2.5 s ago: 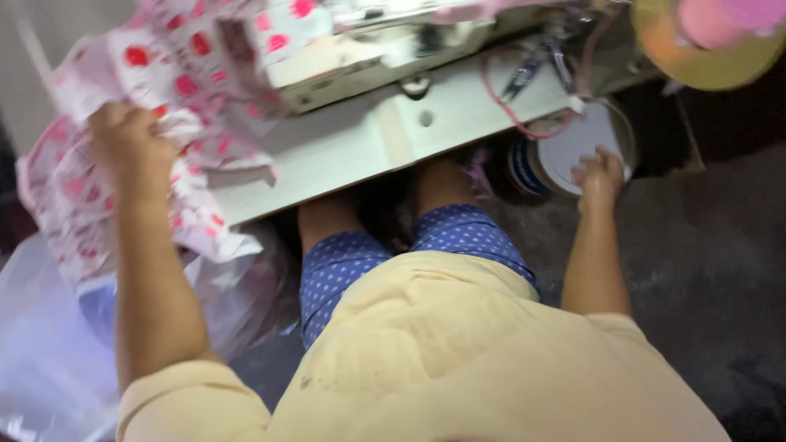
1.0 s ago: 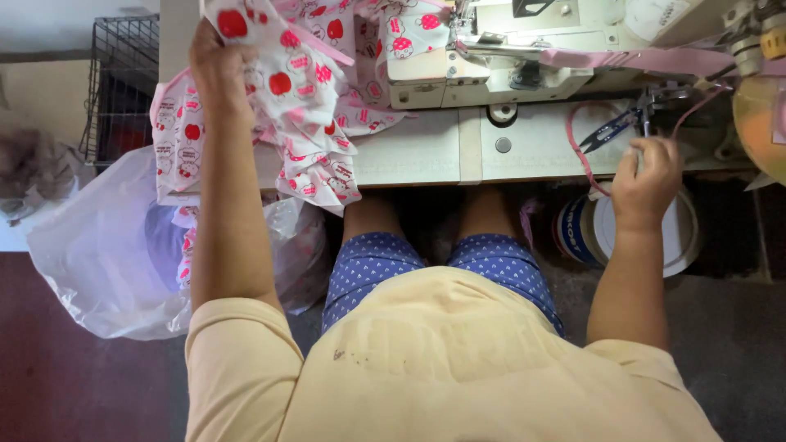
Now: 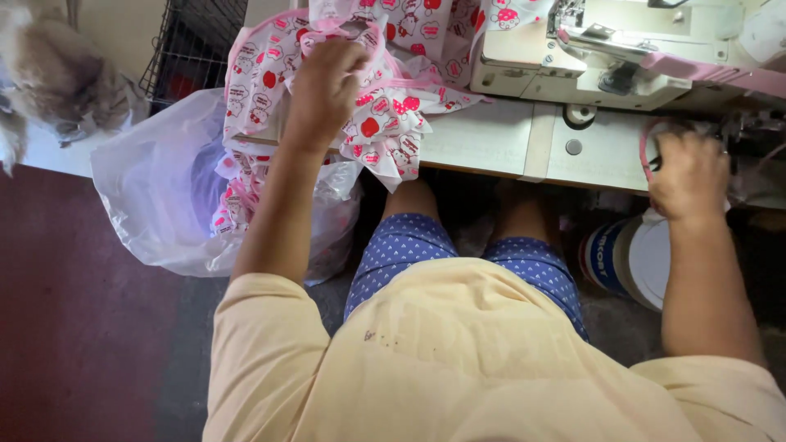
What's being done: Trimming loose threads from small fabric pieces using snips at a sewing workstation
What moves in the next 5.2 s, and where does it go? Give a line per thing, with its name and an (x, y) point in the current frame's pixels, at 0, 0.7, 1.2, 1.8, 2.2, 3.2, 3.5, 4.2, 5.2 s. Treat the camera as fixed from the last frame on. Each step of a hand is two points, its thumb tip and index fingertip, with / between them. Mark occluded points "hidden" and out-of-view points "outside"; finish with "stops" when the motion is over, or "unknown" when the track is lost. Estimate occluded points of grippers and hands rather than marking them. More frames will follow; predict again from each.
dark blue thread snips: (656, 162) (716, 166) (773, 170) (606, 167) (600, 167) (600, 174) (599, 176) (592, 174) (590, 173)
white fabric piece with red and pink print: (375, 113) (441, 122) (493, 164) (500, 177) (506, 185) (497, 194) (497, 195) (498, 199) (492, 196)
pink binding strip: hidden (463, 70) (515, 128) (529, 136) (533, 135) (524, 138) (522, 140) (523, 141) (517, 144)
pink tether cord: (643, 153) (648, 183) (669, 174) (671, 210) (668, 208) (671, 216) (671, 216) (663, 215) (661, 212)
left hand: (349, 73)/(366, 66) (435, 78)/(445, 72) (495, 133)/(493, 137) (513, 144)/(515, 152) (519, 148)/(521, 153) (513, 164)/(520, 159) (509, 162)/(518, 159) (512, 167)/(524, 161) (509, 165)/(512, 163)
right hand: (665, 168)/(665, 141) (673, 156)/(674, 153) (724, 183)/(734, 181) (541, 172)/(545, 152) (537, 167)/(537, 153) (535, 168)/(537, 157) (532, 171)/(533, 158) stops

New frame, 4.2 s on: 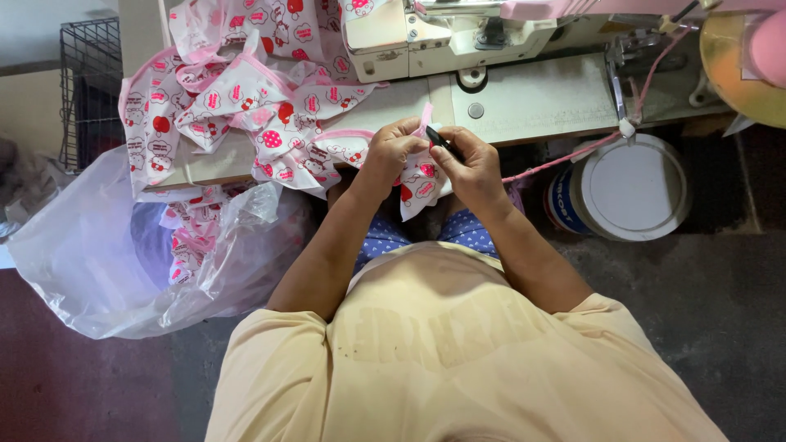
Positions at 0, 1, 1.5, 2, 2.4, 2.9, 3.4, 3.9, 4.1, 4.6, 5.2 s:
dark blue thread snips: (443, 144) (441, 145) (439, 145) (433, 147) (432, 148) (429, 149) (424, 148) (424, 153) (423, 154) (422, 155) (453, 151)
white fabric piece with red and pink print: (419, 182) (415, 181) (414, 185) (412, 187) (408, 185) (404, 185) (404, 191) (398, 190) (399, 192) (403, 196) (385, 202)
pink binding strip: (425, 119) (423, 124) (422, 122) (417, 125) (411, 128) (409, 132) (411, 132) (403, 130) (402, 130) (405, 135) (414, 159)
left hand: (423, 147)/(432, 138) (423, 146)/(424, 143) (421, 147)/(429, 141) (417, 146)/(422, 143) (412, 150)/(413, 148) (410, 153)/(412, 150) (409, 157)/(413, 151) (401, 157)/(405, 151) (403, 158)/(406, 152) (407, 164)/(415, 150) (405, 168)/(412, 166)
right hand: (431, 146)/(431, 136) (429, 148)/(427, 138) (425, 147)/(423, 138) (422, 149)/(420, 141) (420, 152)/(418, 143) (418, 152)/(417, 146) (414, 151)/(413, 147) (417, 157)/(417, 151) (415, 159)/(414, 152) (415, 160)/(414, 154) (428, 153)/(430, 122)

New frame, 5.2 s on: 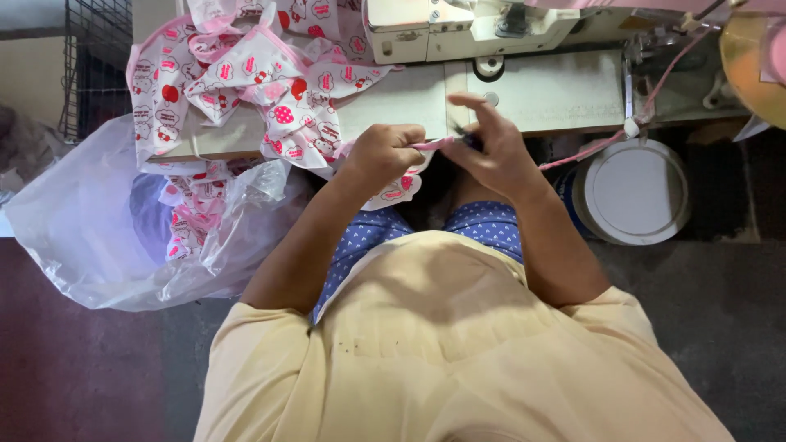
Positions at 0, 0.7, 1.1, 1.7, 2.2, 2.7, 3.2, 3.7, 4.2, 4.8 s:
dark blue thread snips: (468, 138) (468, 104) (470, 113) (468, 120) (533, 82) (544, 55) (522, 64) (450, 88) (446, 86) outside
white fabric piece with red and pink print: (395, 187) (404, 92) (373, 109) (388, 105) (431, 118) (453, 121) (449, 113) (427, 134) (417, 129) (482, 66)
pink binding strip: (427, 145) (393, 108) (350, 120) (420, 111) (403, 107) (422, 119) (436, 108) (389, 99) (360, 116) (91, 364)
pink tether cord: (583, 152) (557, 144) (562, 147) (559, 148) (571, 144) (581, 140) (590, 137) (572, 139) (561, 137) hidden
left hand: (417, 154)/(424, 153) (369, 130)/(367, 90) (450, 106)/(443, 109) (431, 95)/(433, 99) (66, 211)/(59, 195) unknown
right hand: (443, 139)/(447, 106) (456, 91)/(452, 88) (455, 101)/(453, 99) (451, 107)/(449, 108) (526, 74)/(522, 78) (536, 58)/(535, 65) (515, 56)/(517, 66) (428, 99)/(425, 77) (424, 92)/(430, 92) outside/(530, 6)

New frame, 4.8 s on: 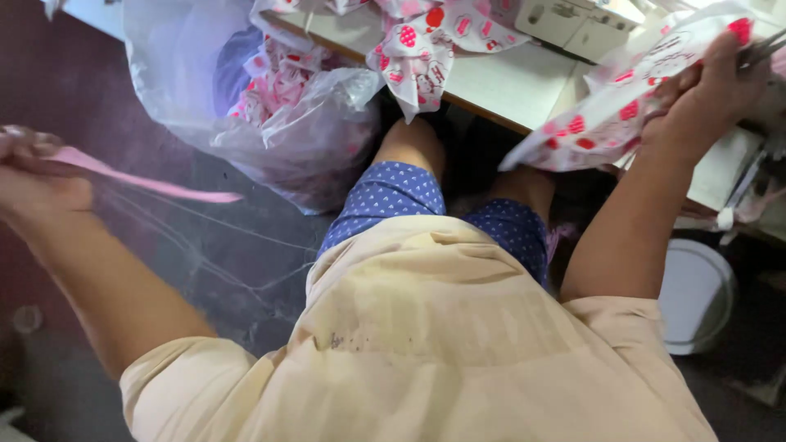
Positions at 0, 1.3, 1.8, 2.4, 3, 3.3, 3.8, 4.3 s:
dark blue thread snips: (759, 52) (616, 99) (616, 99) (616, 99) (586, 105) (600, 93) (592, 69) (539, 51)
white fabric piece with red and pink print: (626, 98) (520, 66) (520, 66) (491, 123) (327, 157) stops
white fabric piece with red and pink print: outside outside outside outside outside outside outside (339, 30)
pink binding strip: (135, 179) (655, 141) (656, 363) (564, 262) (564, 262) (564, 262) (564, 262) hidden
pink tether cord: hidden (625, 160) (625, 160) (625, 160) (603, 166) (593, 169) (596, 164) (633, 157)
left hand: (17, 139)/(7, 142) (452, 38)/(471, 37) outside (422, 151)/(438, 144) (395, 57)/(404, 54) (433, 1)/outside unknown
right hand: (726, 38)/(720, 61) (724, 159)/(717, 173) (664, 374)/(689, 374) (615, 313)/(629, 308) (610, 148)/(597, 116) (619, 136)/(613, 122) (603, 89)/(602, 82) (529, 89)/(519, 79)

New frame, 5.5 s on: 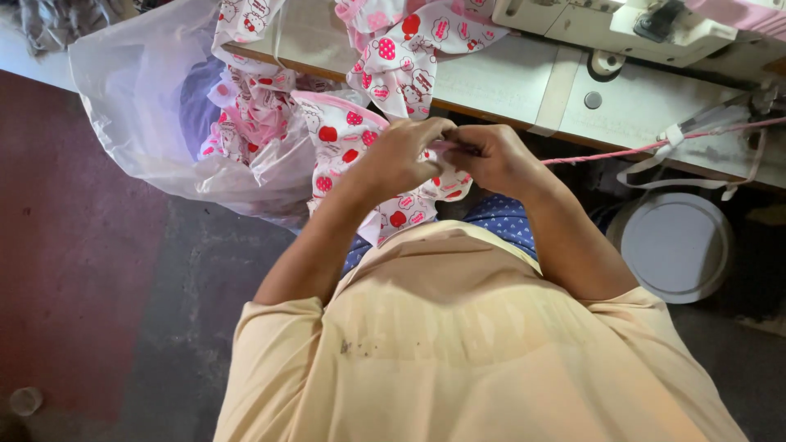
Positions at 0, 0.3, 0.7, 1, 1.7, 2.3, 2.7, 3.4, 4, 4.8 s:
dark blue thread snips: (462, 145) (507, 117) (487, 115) (462, 140) (463, 139) (462, 134) (459, 141) (462, 141) (463, 140) (456, 147)
white fabric piece with red and pink print: (356, 153) (417, 179) (395, 168) (383, 162) (383, 166) (380, 170) (381, 168) (389, 168) (395, 170) (397, 178)
pink tether cord: (602, 155) (613, 154) (596, 150) (584, 158) (585, 156) (588, 153) (586, 153) (589, 147) (592, 151) (591, 155)
left hand: (433, 153)/(442, 133) (443, 148)/(448, 147) (445, 141)/(448, 142) (443, 135)/(446, 137) (449, 144)/(449, 142) (443, 149)/(437, 149) (443, 154)/(437, 153) (440, 160)/(437, 157) (435, 161)/(435, 158) (436, 174)/(444, 168)
right hand: (449, 151)/(451, 152) (492, 130)/(486, 111) (478, 128)/(477, 112) (457, 153)/(457, 141) (453, 150)/(454, 145) (452, 146)/(454, 143) (449, 156)/(449, 150) (446, 152)/(445, 146) (446, 154)/(445, 149) (450, 158)/(445, 155)

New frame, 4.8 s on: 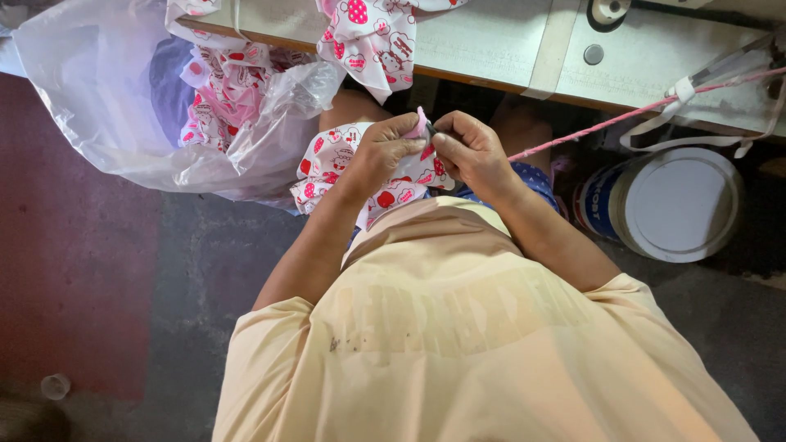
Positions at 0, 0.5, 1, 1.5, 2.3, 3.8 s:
dark blue thread snips: (435, 130) (438, 130) (488, 109) (466, 149) (471, 140) (458, 87)
white fabric piece with red and pink print: (375, 166) (355, 188) (358, 197) (338, 193) (372, 199) (348, 187)
left hand: (425, 151)/(433, 143) (411, 148)/(416, 129) (310, 177)/(315, 175) (424, 147)/(419, 130) (412, 127)/(412, 134) (196, 266)/(173, 243)
right hand: (438, 133)/(433, 130) (425, 139)/(426, 116) (480, 92)/(478, 101) (449, 131)/(443, 125) (452, 123)/(448, 130) (432, 88)/(451, 97)

